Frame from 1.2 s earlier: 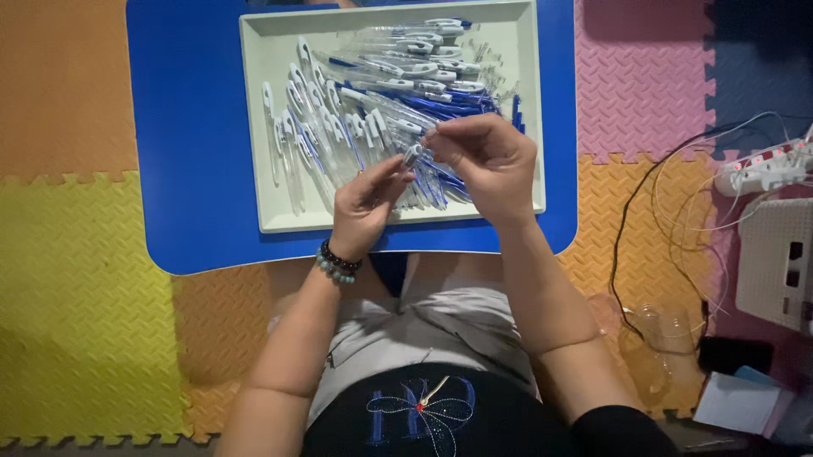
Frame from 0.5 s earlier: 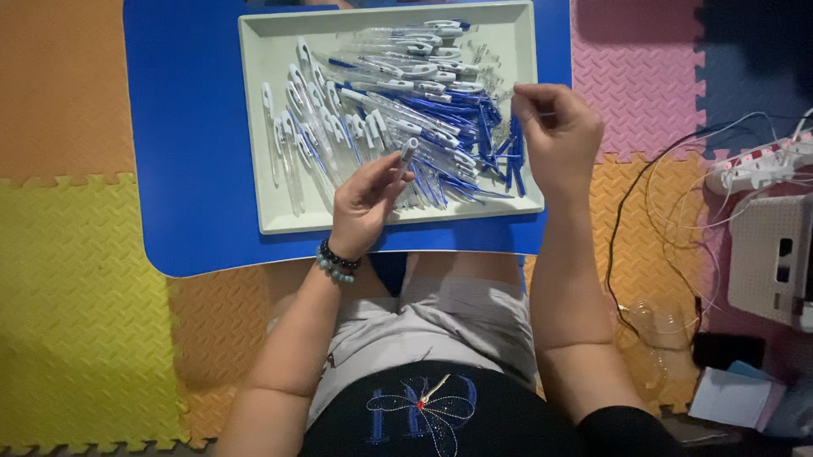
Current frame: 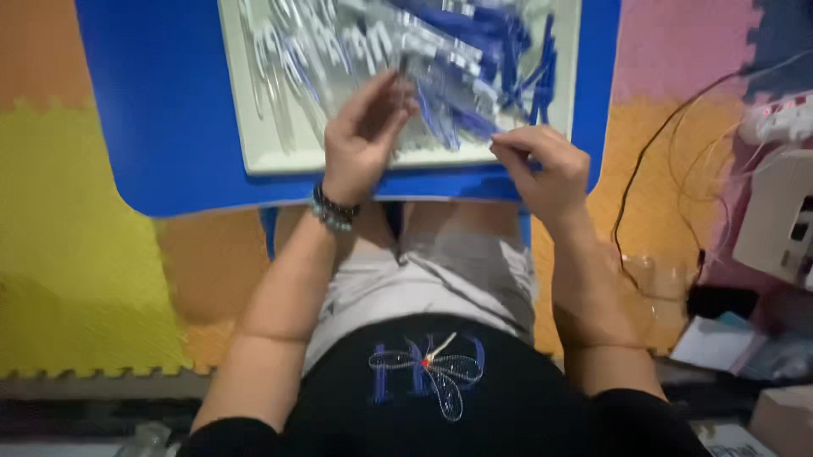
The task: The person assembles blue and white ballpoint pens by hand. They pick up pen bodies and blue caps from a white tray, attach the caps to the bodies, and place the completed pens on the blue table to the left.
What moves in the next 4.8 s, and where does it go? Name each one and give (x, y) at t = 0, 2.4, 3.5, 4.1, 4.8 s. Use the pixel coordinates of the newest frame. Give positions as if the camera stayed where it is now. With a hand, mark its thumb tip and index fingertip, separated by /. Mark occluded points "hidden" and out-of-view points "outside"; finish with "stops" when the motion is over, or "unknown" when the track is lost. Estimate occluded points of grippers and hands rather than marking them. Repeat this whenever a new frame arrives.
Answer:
clear pen body with white clip: (403, 74) (396, 109) (335, 25) (328, 26) (404, 67)
left hand: (408, 117)/(391, 72) (416, 120)/(412, 102) (354, 58)/(325, 10) (352, 66)/(325, 23) (408, 103)/(397, 65)
right hand: (496, 143)/(494, 141) (396, 263)/(394, 254) (521, 139)/(512, 138) (428, 130)/(415, 117) (447, 41)/(459, 26)

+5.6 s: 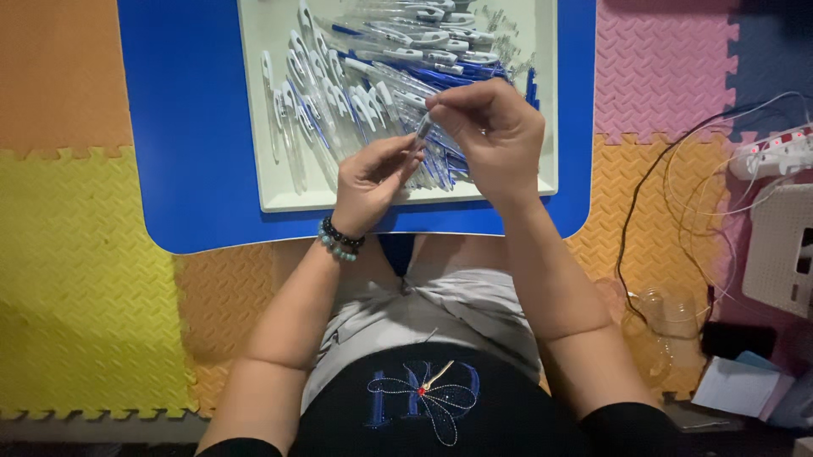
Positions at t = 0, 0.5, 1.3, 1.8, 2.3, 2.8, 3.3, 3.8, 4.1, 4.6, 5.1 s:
clear pen body with white clip: (418, 136) (391, 131) (355, 120) (411, 130) (413, 134) (426, 134) (394, 114) (395, 115) (404, 127) (422, 139) (423, 149)
thin blue ink refill: hidden hidden (374, 199) (505, 70) (477, 86) (445, 112) hidden hidden hidden hidden hidden
blue pen cap: hidden hidden hidden hidden hidden hidden hidden (511, 142) (516, 135) (497, 72) (455, 83)
left hand: (416, 165)/(415, 139) (392, 156)/(382, 126) (363, 136)/(347, 105) (405, 161)/(403, 137) (411, 162)/(408, 138) (420, 160)/(421, 136) (391, 144)/(388, 105) (390, 136)/(395, 112) (403, 146)/(402, 117) (419, 162)/(424, 135) (421, 166)/(428, 142)
right hand: (433, 111)/(443, 101) (431, 124)/(430, 121) (397, 193)/(402, 188) (488, 81)/(502, 73) (473, 89)/(487, 82) (451, 102)/(459, 82) (526, 85)/(527, 85) (510, 154)/(516, 141) (519, 145)/(524, 130) (494, 77)/(503, 48) (458, 78)/(465, 55)

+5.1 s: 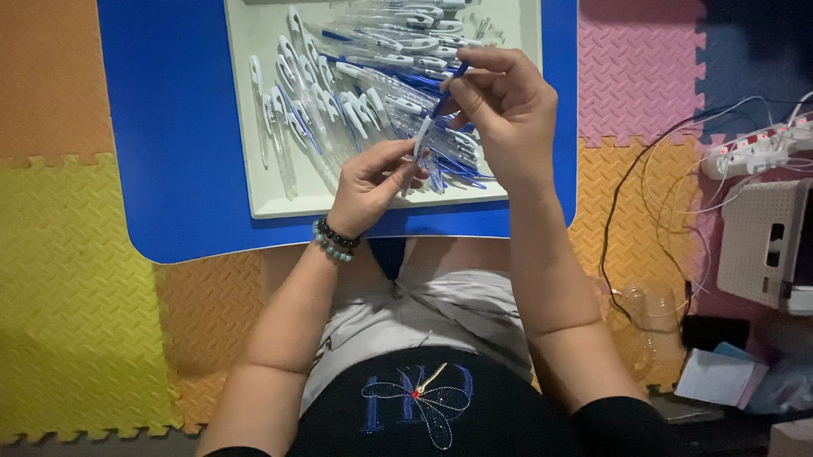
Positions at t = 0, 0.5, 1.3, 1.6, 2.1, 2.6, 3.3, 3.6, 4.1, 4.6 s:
right hand: (453, 82)/(460, 60) (439, 99)/(446, 76) (439, 95)/(447, 77) (441, 93)/(446, 75) (441, 90)/(446, 74) (436, 93)/(433, 72) (433, 99)/(447, 80) (441, 90)/(453, 71) (444, 85)/(450, 68) (446, 92)/(456, 71)

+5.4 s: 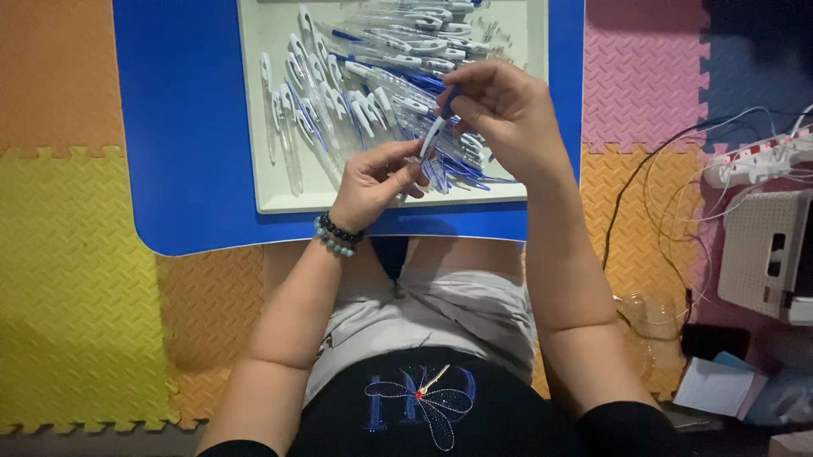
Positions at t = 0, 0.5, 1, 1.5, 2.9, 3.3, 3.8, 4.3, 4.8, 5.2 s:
clear pen body with white clip: (423, 152) (421, 151) (423, 152) (424, 152) (168, 38) outside (198, 28) stops
blue pen cap: (451, 99) (446, 100) (442, 109) (447, 108) (217, 19) outside (251, 26) stops
left hand: (419, 170)/(425, 147) (417, 168)/(424, 145) (416, 168)/(424, 144) (416, 168)/(426, 144) (165, 44)/(185, 25) (180, 17)/outside (227, 79)/(230, 41) (283, 142)/(266, 123) (277, 142)/(265, 126) (281, 128)/(266, 120)
right hand: (451, 103)/(447, 84) (440, 108)/(451, 89) (440, 110)/(440, 110) (445, 107)/(441, 108) (538, 136)/(547, 111) (535, 143)/(547, 112) (537, 143)/(548, 125) (449, 177)/(448, 174) (392, 180)/(390, 188) (397, 182)/(402, 180)

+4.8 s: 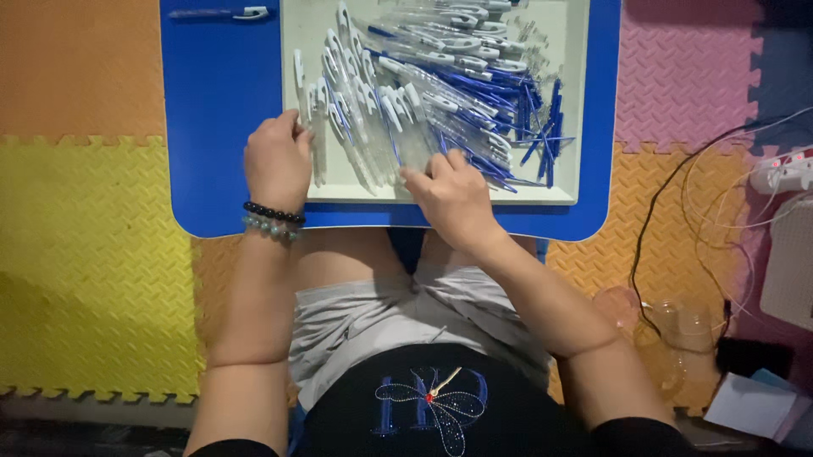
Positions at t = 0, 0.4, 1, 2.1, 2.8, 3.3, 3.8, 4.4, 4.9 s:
clear pen body with white clip: (302, 102) (302, 102) (302, 102) (302, 102) (323, 120) (494, 149) (487, 157) (485, 161) (457, 148)
left hand: (307, 135)/(296, 118) (312, 121)/(298, 112) (290, 113)/(283, 100) (265, 141)/(259, 127) (314, 130)/(304, 111) (455, 159)/(459, 134) (454, 173)/(464, 155) (448, 173)/(460, 154) (426, 163)/(429, 137)
right hand: (418, 174)/(416, 182) (422, 177)/(428, 174) (442, 181)/(441, 186) (620, 151)/(625, 149) (520, 143)/(528, 124) (494, 116)/(510, 98) (486, 125)/(498, 111) (490, 130)/(484, 118) (472, 174)/(469, 165)

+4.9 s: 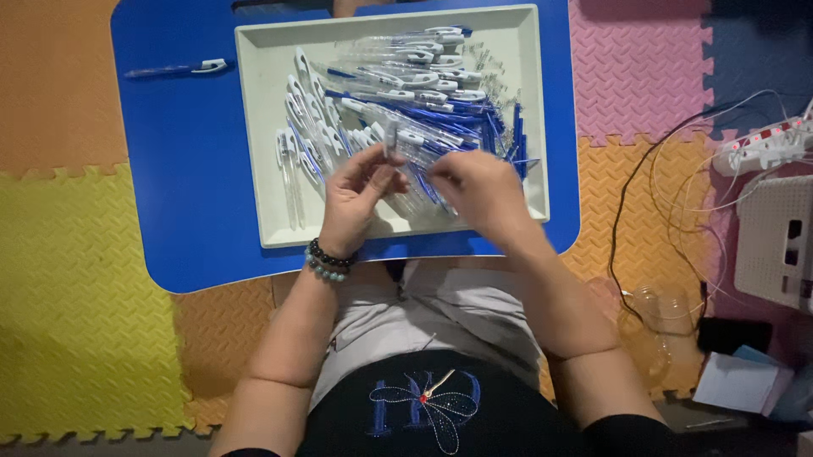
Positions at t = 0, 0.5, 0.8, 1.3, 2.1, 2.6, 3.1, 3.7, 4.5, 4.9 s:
clear pen body with white clip: (389, 151) (391, 157) (387, 155) (401, 158) (417, 176) (408, 171) (403, 165) stops
thin blue ink refill: hidden hidden (467, 195) (506, 160) (457, 122) hidden hidden hidden hidden hidden
blue pen cap: hidden hidden hidden hidden hidden hidden hidden hidden (508, 118) (438, 152)
left hand: (390, 169)/(391, 144) (391, 173)/(389, 148) (391, 174)/(388, 148) (399, 174)/(398, 150) (410, 187)/(420, 171) (409, 183)/(412, 161) (403, 179)/(409, 158) (402, 184)/(407, 161) (405, 180)/(406, 158) (404, 176)/(404, 152)
right hand: (437, 177)/(433, 169) (424, 185)/(431, 170) (472, 197)/(477, 190) (498, 159)/(497, 151) (453, 109)/(484, 81) (448, 117)/(450, 112) (445, 131)/(438, 120) (505, 100)/(503, 96) (509, 117)/(517, 114) (439, 157)/(435, 142)

